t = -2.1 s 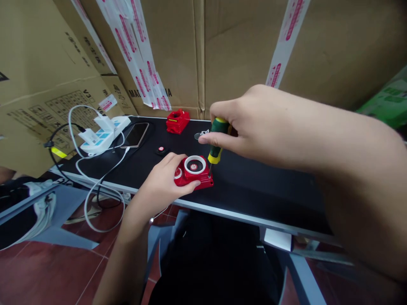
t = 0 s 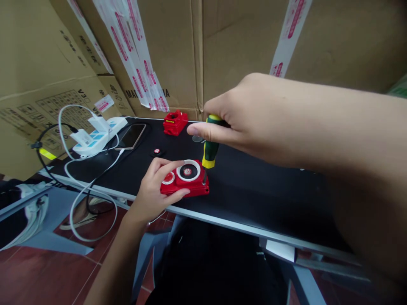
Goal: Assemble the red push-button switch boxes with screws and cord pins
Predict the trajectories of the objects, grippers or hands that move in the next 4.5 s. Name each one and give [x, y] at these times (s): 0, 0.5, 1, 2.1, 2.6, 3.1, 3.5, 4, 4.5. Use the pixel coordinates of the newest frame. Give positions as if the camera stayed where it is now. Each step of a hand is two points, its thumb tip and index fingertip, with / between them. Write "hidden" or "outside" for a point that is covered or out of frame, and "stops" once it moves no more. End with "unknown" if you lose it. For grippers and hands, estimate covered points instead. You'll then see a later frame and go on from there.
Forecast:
left hand: [186, 185]/[182, 163] [185, 185]/[188, 170] [184, 184]/[189, 169] [187, 185]/[187, 164] stops
right hand: [190, 134]/[223, 136] [203, 138]/[203, 142] [193, 143]/[205, 139] [222, 143]/[201, 140] [191, 128]/[224, 134] [227, 126]/[202, 127] [208, 131]/[212, 138] [196, 137]/[219, 139] [218, 133]/[212, 138]

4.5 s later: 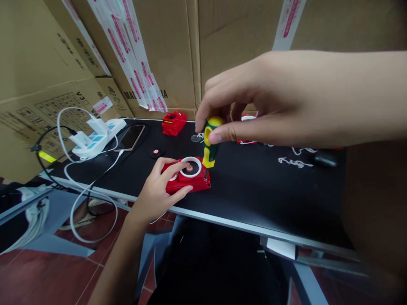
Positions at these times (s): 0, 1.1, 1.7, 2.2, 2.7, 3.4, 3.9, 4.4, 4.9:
green and yellow screwdriver: [211, 146] [213, 143] [212, 146] [211, 147] [210, 146] [209, 143] [205, 149] [200, 144] [201, 138]
left hand: [186, 184]/[187, 165] [186, 185]/[187, 166] [188, 184]/[178, 157] stops
right hand: [214, 133]/[209, 137] [231, 123]/[211, 128] [200, 131]/[229, 128] [185, 129]/[239, 136] [215, 132]/[218, 126] [200, 139]/[224, 128] [208, 152]/[189, 150] [200, 150]/[189, 142] [191, 136]/[188, 128]

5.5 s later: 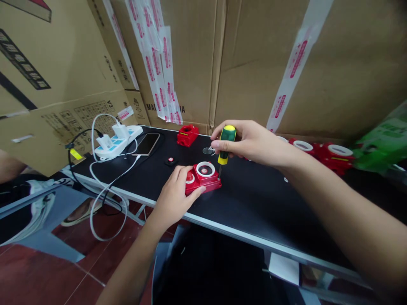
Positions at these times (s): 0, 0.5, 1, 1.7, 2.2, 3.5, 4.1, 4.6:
green and yellow screwdriver: [226, 147] [250, 86] [242, 124] [237, 147] [238, 147] [236, 143] [236, 138] [250, 161]
red switch box with white ring and button: [203, 179] [201, 179] [205, 182] [205, 181] [205, 181] [205, 185] [206, 184] [209, 185]
left hand: [200, 184]/[194, 168] [198, 186]/[194, 172] [201, 189]/[198, 172] [201, 190]/[198, 172] [202, 191]/[196, 167] [196, 193]/[193, 170] [197, 191]/[196, 171] [199, 191]/[199, 169]
right hand: [210, 146]/[213, 140] [233, 92]/[233, 90] [219, 140]/[222, 137] [219, 144]/[223, 143] [221, 144]/[226, 145] [225, 147]/[223, 145] [225, 140]/[225, 141] [241, 164]/[236, 164]

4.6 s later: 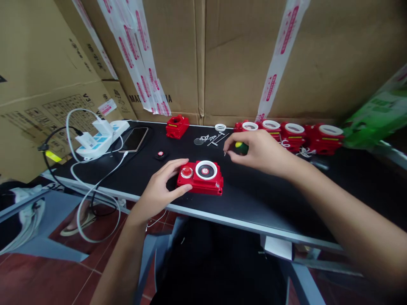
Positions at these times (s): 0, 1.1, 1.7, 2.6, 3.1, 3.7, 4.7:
green and yellow screwdriver: [241, 148] [234, 166] [233, 164] [252, 119] [241, 132] [236, 140] [240, 136]
small metal screw: [225, 154] [220, 165] stops
left hand: [190, 184]/[190, 162] [212, 189]/[208, 161] [213, 190]/[208, 171] [215, 192]/[208, 172] [216, 192]/[207, 171] [214, 193]/[210, 170] [213, 193]/[218, 165]
right hand: [231, 153]/[227, 153] [226, 167]/[223, 168] [225, 167]/[220, 167] outside/[266, 88] [259, 57]/[253, 109] [242, 72]/[243, 119] [259, 68]/[248, 119]

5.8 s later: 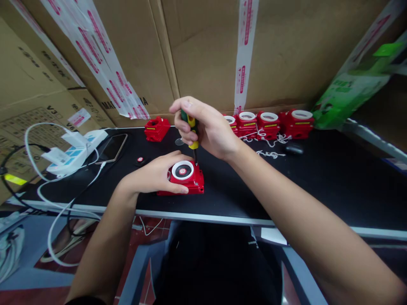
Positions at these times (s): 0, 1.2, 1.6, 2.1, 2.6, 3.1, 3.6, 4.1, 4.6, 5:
right hand: [179, 94]/[176, 113] [179, 92]/[180, 116] [189, 75]/[181, 121] [189, 80]/[179, 119] [187, 84]/[180, 119] [198, 76]/[183, 119] [186, 80]/[181, 114] [178, 90]/[176, 122] [189, 80]/[179, 121] [192, 76]/[184, 118]

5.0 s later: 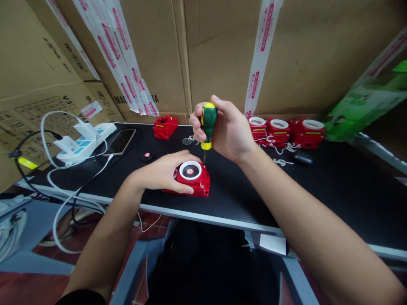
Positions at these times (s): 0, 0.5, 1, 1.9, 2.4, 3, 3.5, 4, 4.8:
green and yellow screwdriver: [207, 132] [207, 131] [205, 132] [206, 129] [199, 130] stops
right hand: [215, 75]/[202, 115] [208, 84]/[203, 115] [206, 84]/[197, 114] [209, 81]/[201, 113] [203, 90]/[191, 117] [217, 77]/[197, 122] [192, 106]/[196, 118] [208, 83]/[192, 120] [209, 81]/[183, 115]

